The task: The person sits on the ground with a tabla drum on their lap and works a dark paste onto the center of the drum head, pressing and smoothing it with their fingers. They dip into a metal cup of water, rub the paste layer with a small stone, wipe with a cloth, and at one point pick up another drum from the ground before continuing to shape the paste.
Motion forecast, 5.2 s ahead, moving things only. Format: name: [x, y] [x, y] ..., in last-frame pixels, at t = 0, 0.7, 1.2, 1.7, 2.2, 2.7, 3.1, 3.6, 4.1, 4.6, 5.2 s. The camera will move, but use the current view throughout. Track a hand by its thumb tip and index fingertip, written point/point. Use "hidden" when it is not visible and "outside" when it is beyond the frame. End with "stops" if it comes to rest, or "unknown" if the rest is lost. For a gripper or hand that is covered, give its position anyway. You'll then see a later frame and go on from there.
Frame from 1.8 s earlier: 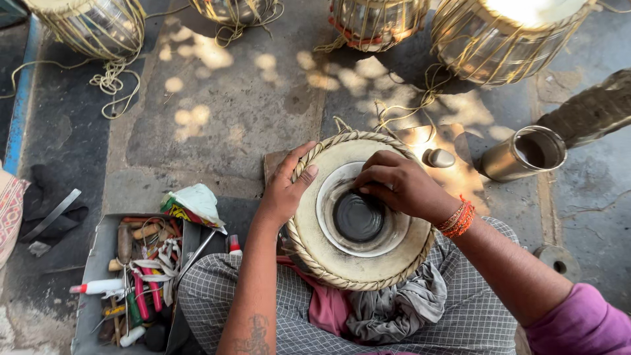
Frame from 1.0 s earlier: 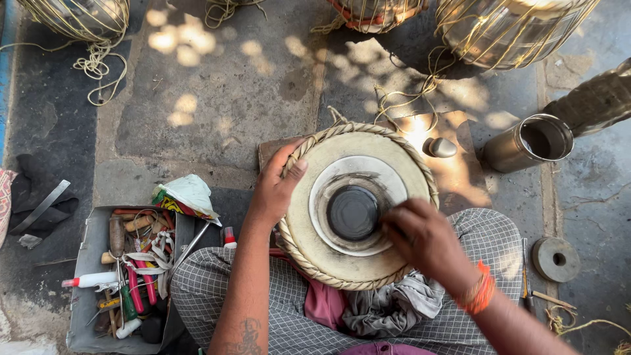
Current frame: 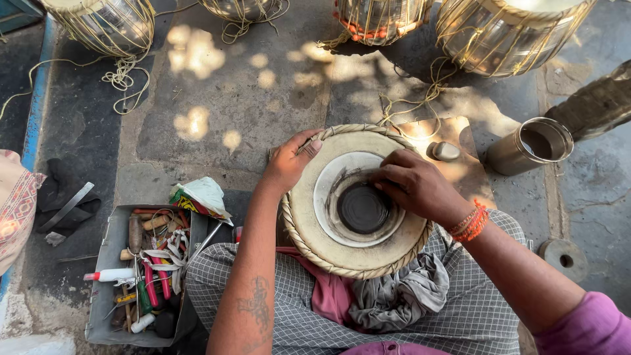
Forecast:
tabla drum with braided rim and black paste center: [357, 200] [343, 194] [357, 192] [364, 201] [363, 201] [361, 201] [339, 183] [366, 206] [364, 208] [361, 208] [340, 192]
small dark scraping tool: hidden hidden [426, 170] hidden hidden hidden hidden [434, 178] hidden hidden [393, 159]
left hand: [320, 144]/[319, 131] [284, 155]/[279, 152] [311, 151]/[309, 128] [319, 159]/[320, 134] [319, 160]/[319, 135] [316, 158]/[316, 135] [276, 148]/[273, 140] [328, 151]/[325, 132] [326, 159]/[323, 136] [328, 159]/[324, 136] [292, 143]/[270, 137]
right hand: [380, 189]/[375, 177] [557, 140]/[558, 130] [413, 174]/[412, 164] [370, 169]/[364, 161] [385, 175]/[375, 166] [402, 196]/[400, 186] [361, 203]/[362, 194] [413, 181]/[414, 174] [376, 174]/[370, 164] [397, 207]/[396, 198] [378, 163]/[378, 155]

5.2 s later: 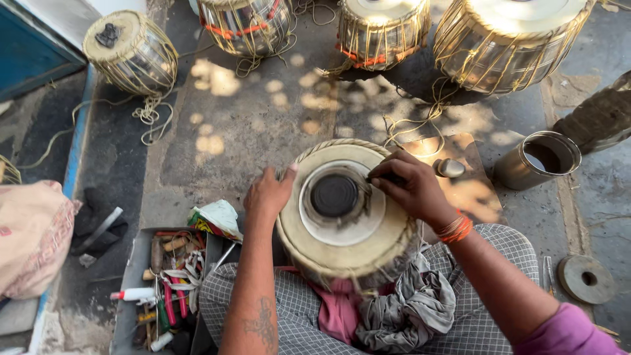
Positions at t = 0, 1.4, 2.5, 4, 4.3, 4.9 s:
tabla drum with braided rim and black paste center: [346, 212] [342, 212] [358, 224] [358, 219] [355, 221] [355, 216]
small dark scraping tool: [389, 179] hidden hidden hidden hidden [401, 197]
left hand: [297, 167]/[278, 163] [297, 170]/[291, 164] [326, 183]/[323, 161] [319, 174]/[318, 158] [315, 177]/[314, 160] [315, 166]/[306, 148]
right hand: [375, 184]/[375, 176] [354, 232]/[349, 222] [373, 213]/[363, 202] [365, 208]/[354, 198] [384, 223]/[377, 210] [391, 199]/[388, 189]

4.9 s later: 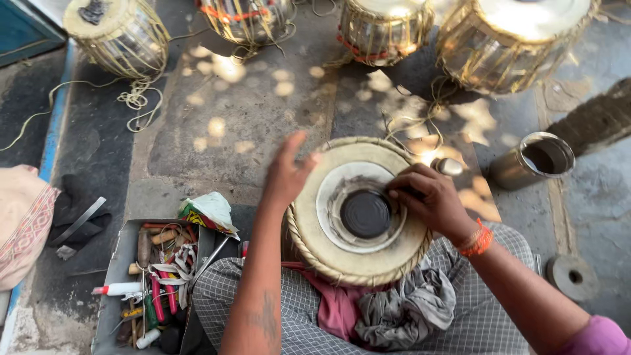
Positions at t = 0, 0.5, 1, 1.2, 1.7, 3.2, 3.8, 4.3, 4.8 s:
left hand: [318, 159]/[308, 141] [324, 161]/[325, 143] [321, 162]/[323, 147] [317, 160]/[306, 149] [332, 159]/[327, 149] [338, 151]/[339, 145] [230, 76]/[175, 61] [353, 150]/[351, 143] [351, 153]/[353, 146]
right hand: [396, 195]/[394, 185] [362, 199]/[353, 193] [388, 235]/[386, 224] [393, 209]/[394, 199] [371, 195]/[365, 187] [405, 195]/[404, 185] [400, 185]/[399, 176] [403, 190]/[402, 182] [376, 193]/[372, 183]

